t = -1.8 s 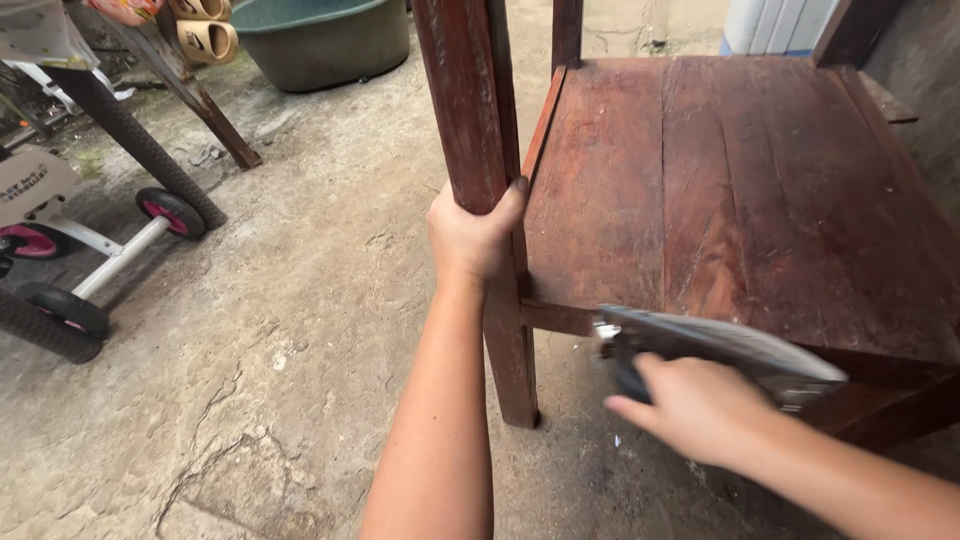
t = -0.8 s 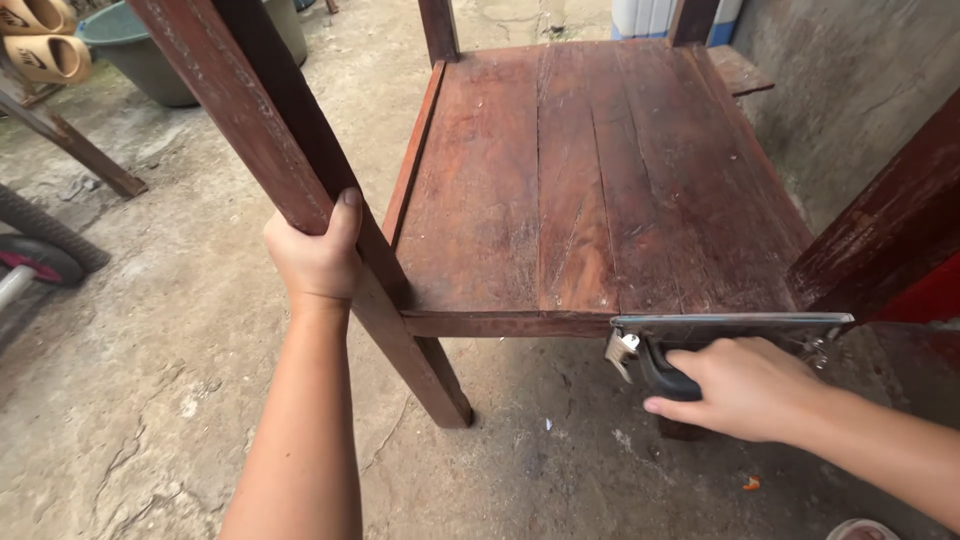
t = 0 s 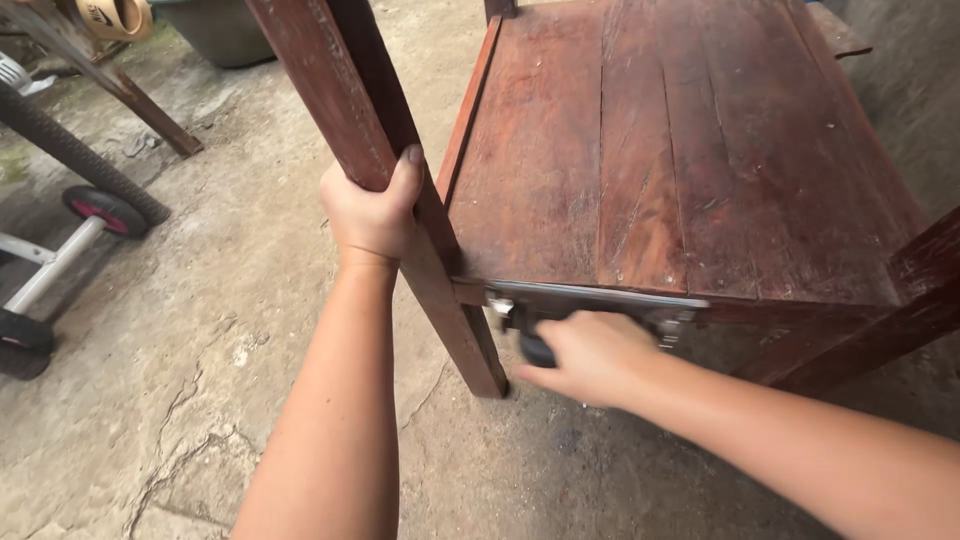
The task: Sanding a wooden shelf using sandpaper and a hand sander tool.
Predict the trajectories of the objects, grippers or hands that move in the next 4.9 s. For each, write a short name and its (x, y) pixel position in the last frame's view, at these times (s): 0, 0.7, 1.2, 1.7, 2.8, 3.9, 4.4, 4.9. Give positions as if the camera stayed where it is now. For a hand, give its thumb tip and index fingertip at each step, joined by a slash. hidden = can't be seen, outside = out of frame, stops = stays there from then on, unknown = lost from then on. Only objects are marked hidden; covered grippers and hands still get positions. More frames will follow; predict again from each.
metal hand sander with black handle: (591, 321) (749, 326) (759, 331) (712, 324) (718, 311) (833, 314) (664, 330) (645, 303)
left hand: (410, 158)/(397, 153) (397, 154)/(385, 151) (398, 154)/(386, 151) (396, 156)/(383, 153) (402, 149)/(388, 147) (412, 145)/(397, 145) (407, 170)/(321, 162) (605, 351)/(598, 291)
right hand: (528, 382)/(574, 366) (652, 392)/(693, 369) (672, 393)/(712, 373) (637, 388)/(677, 371) (617, 363)/(669, 355) (698, 361)/(754, 353) (615, 384)/(632, 349) (649, 364)/(634, 327)

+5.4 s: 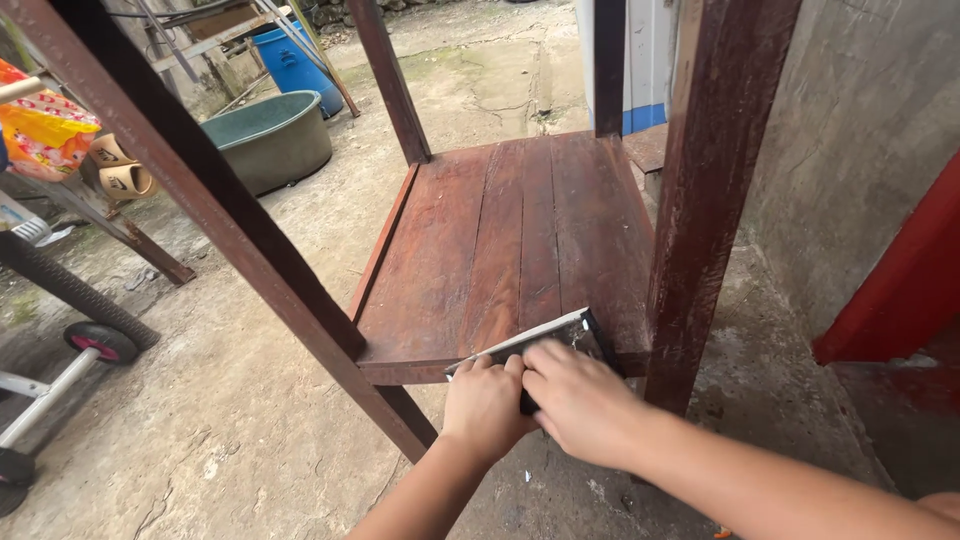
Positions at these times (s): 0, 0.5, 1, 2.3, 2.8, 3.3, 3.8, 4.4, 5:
metal hand sander with black handle: (528, 360) (518, 381) (568, 404) (447, 403) (522, 391) (575, 388) (554, 385) (575, 397) (560, 394)
left hand: (541, 413)/(511, 378) (547, 436)/(517, 418) (620, 453)/(567, 444) (518, 430)/(471, 439) (581, 430)/(533, 439) (620, 427)/(571, 436) (614, 427)/(566, 438) (633, 434)/(583, 442) (617, 431)/(565, 439)
right hand: (538, 397)/(535, 381) (764, 108)/(665, 170) (759, 102)/(669, 168) (779, 111)/(679, 170) (781, 113)/(676, 177) (769, 112)/(675, 179) stops

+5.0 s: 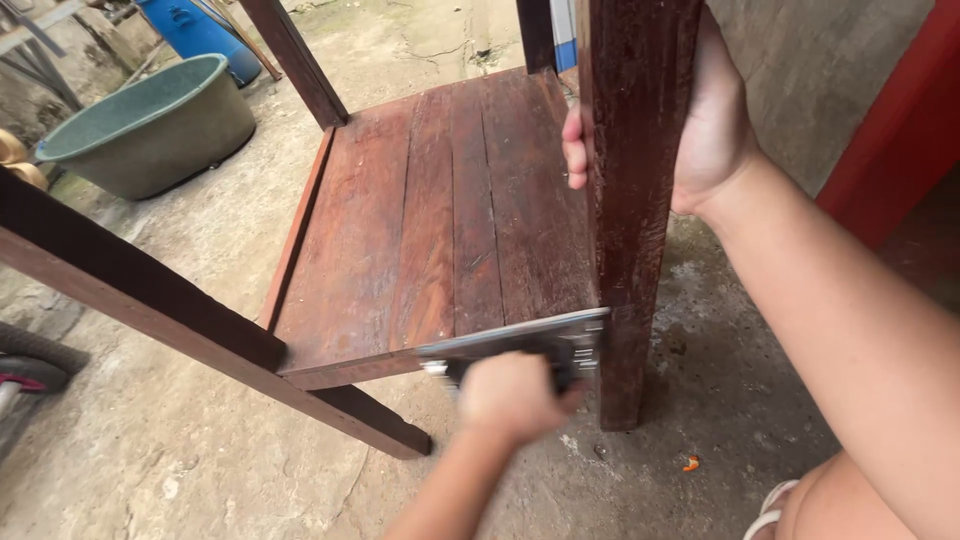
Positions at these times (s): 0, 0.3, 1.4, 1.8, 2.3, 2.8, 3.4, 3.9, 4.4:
metal hand sander with black handle: (514, 357) (350, 391) (477, 352) (442, 355) (443, 354) (470, 425) (522, 424) (630, 341) (586, 343)
left hand: (574, 390)/(523, 401) (428, 413)/(388, 431) (538, 379)/(492, 398) (519, 379)/(476, 399) (526, 371)/(486, 387) (495, 387)/(493, 417) (543, 422)/(547, 424) (218, 212)/(196, 198) (208, 222)/(188, 210)
right hand: (713, 2)/(607, 102) outside/(604, 101) (709, 7)/(603, 95) (710, 4)/(604, 93) outside/(596, 80) (709, 178)/(704, 186) (535, 430)/(529, 431) (552, 396)/(591, 370) (513, 411)/(557, 387)

